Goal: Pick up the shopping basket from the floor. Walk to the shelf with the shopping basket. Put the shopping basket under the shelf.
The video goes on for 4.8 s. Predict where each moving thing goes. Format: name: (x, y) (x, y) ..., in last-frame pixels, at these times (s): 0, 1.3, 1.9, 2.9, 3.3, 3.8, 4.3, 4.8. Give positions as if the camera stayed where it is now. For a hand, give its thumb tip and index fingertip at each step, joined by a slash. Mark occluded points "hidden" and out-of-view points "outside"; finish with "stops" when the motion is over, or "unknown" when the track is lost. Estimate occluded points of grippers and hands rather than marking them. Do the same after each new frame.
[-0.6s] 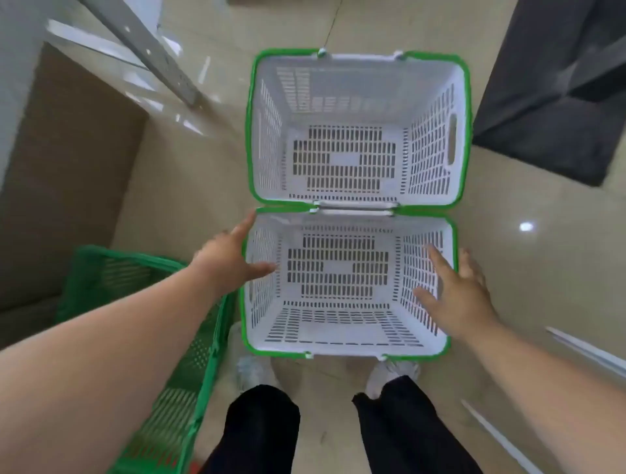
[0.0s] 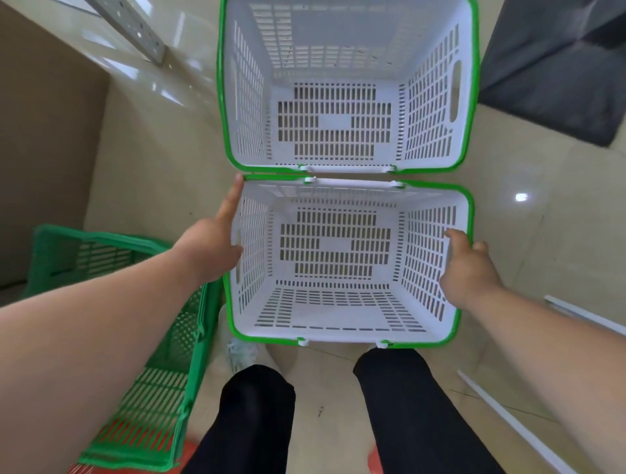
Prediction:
white shopping basket with green handles: (344, 260) outside (337, 75) outside outside outside (7, 449) (93, 374)
white shopping basket with green handles: (344, 86) hidden hidden outside (63, 195) (21, 355) outside (87, 376)
left hand: (239, 250)/(237, 173) outside (212, 60)/outside outside outside outside outside (99, 453)/(27, 469)
right hand: (450, 265)/(453, 229) outside (456, 74)/(467, 33) outside outside outside (35, 319)/outside (112, 279)/(45, 254)

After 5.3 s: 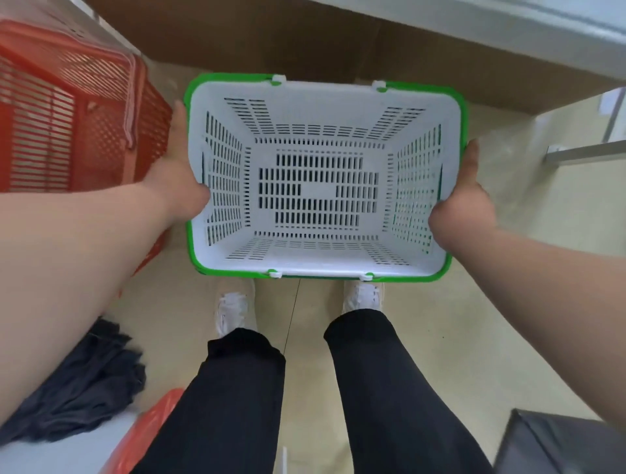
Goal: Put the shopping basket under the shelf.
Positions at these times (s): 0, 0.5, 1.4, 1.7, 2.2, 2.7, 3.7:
white shopping basket with green handles: (321, 182) (241, 230) outside outside outside outside outside
dark green shopping basket: hidden (299, 230) (165, 145) (152, 167) (180, 173) hidden hidden
left hand: (216, 184)/(171, 105) outside outside outside outside outside outside
right hand: (438, 201)/(477, 141) (538, 208)/(595, 15) unknown

